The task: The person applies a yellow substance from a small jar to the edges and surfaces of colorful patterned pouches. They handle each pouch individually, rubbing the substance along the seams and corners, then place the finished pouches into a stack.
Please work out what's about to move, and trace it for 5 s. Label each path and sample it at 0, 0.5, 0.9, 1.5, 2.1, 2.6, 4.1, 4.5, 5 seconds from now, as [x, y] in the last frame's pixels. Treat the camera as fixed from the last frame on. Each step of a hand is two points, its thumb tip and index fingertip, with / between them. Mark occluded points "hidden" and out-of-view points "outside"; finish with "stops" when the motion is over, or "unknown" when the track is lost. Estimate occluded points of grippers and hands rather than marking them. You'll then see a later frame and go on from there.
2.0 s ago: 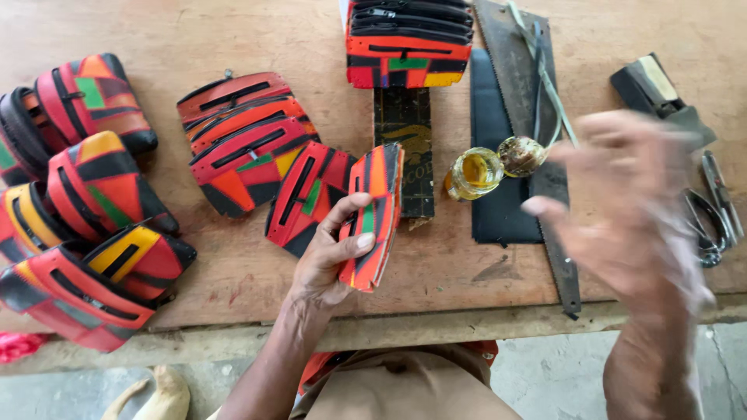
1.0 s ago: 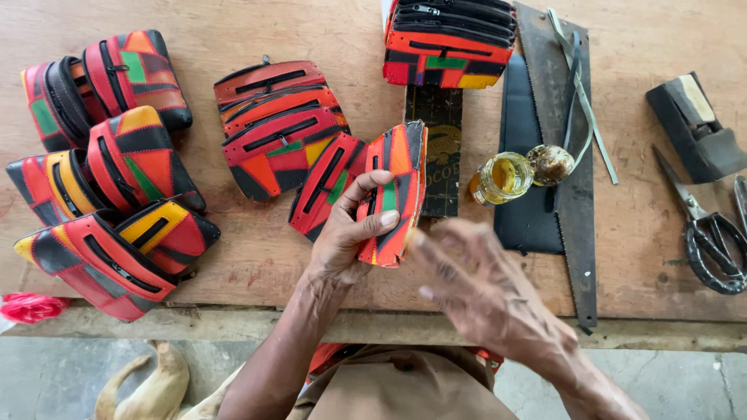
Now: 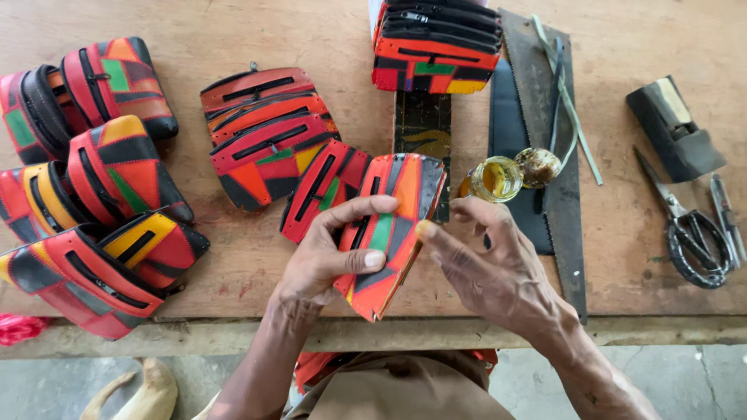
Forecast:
red patchwork zippered pouch: [390, 233] [392, 246] [394, 245] [388, 240] [388, 232] [384, 215] [357, 250] [367, 267] [369, 276]
left hand: [381, 259]/[391, 204] [388, 282]/[398, 223] [390, 281]/[402, 223] [386, 275]/[395, 216] [388, 264]/[393, 206] [392, 247]/[391, 189] [361, 272]/[351, 246] [359, 305]/[358, 268] [362, 315]/[361, 278]
right hand: [437, 263]/[419, 230] [469, 234]/[462, 194] [477, 226]/[462, 198] [463, 265]/[434, 250] [455, 276]/[428, 239] [456, 312]/[416, 279] [514, 230]/[520, 187] [491, 283]/[506, 222] [453, 329]/[442, 236]

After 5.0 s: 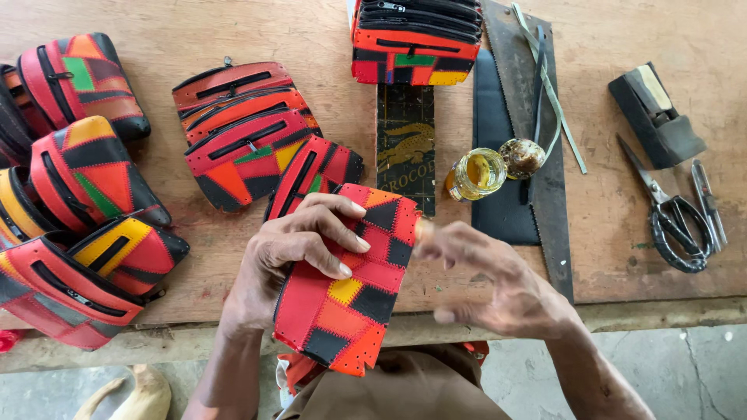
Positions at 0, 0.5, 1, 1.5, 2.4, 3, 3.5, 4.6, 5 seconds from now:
red patchwork zippered pouch: [347, 278] [347, 273] [343, 260] [338, 249] [309, 221] [289, 202] [318, 201] [341, 208] [372, 201]
left hand: [341, 319]/[339, 280] [342, 315]/[337, 278] [340, 300]/[333, 262] [338, 283]/[330, 249] unknown
right hand: [437, 327]/[422, 233] [429, 312]/[425, 208] [426, 328]/[408, 232] [410, 315]/[399, 251] [414, 304]/[382, 262] [412, 302]/[416, 246] [401, 280]/[417, 185] [480, 221]/[486, 180] [511, 224]/[528, 177]

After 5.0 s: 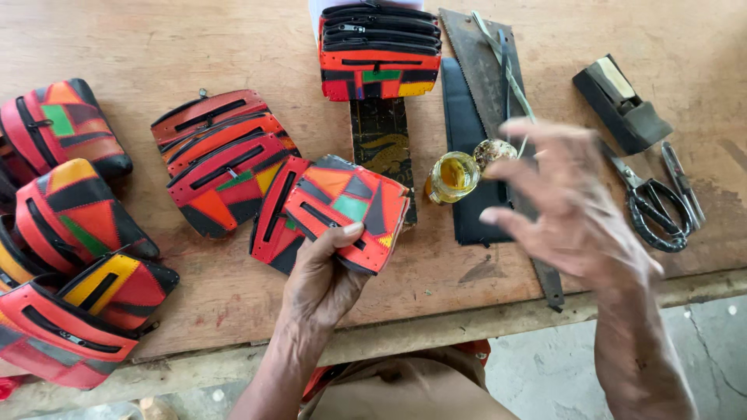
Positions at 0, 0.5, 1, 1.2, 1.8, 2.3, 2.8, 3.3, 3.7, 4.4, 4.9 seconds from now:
red patchwork zippered pouch: [349, 211] [356, 207] [356, 204] [354, 201] [354, 195] [354, 199] [337, 202] [338, 202] [343, 204] [347, 202] [325, 196]
left hand: [350, 225]/[352, 194] [355, 218]/[364, 195] [352, 211]/[364, 196] [349, 204]/[357, 193] [346, 203]/[355, 195] [346, 206]/[354, 192] [335, 215]/[337, 186] [333, 216]/[335, 190] [338, 213]/[337, 192] [346, 214]/[346, 192] [345, 222]/[325, 190]
right hand: [484, 220]/[494, 173] [425, 292]/[428, 196] [414, 260]/[392, 223] [423, 255]/[388, 231] [421, 240]/[396, 216] [425, 238]/[409, 197] [470, 221]/[461, 170] [463, 224]/[466, 181] [476, 231]/[501, 158] [408, 246]/[397, 210] [438, 235]/[418, 209]

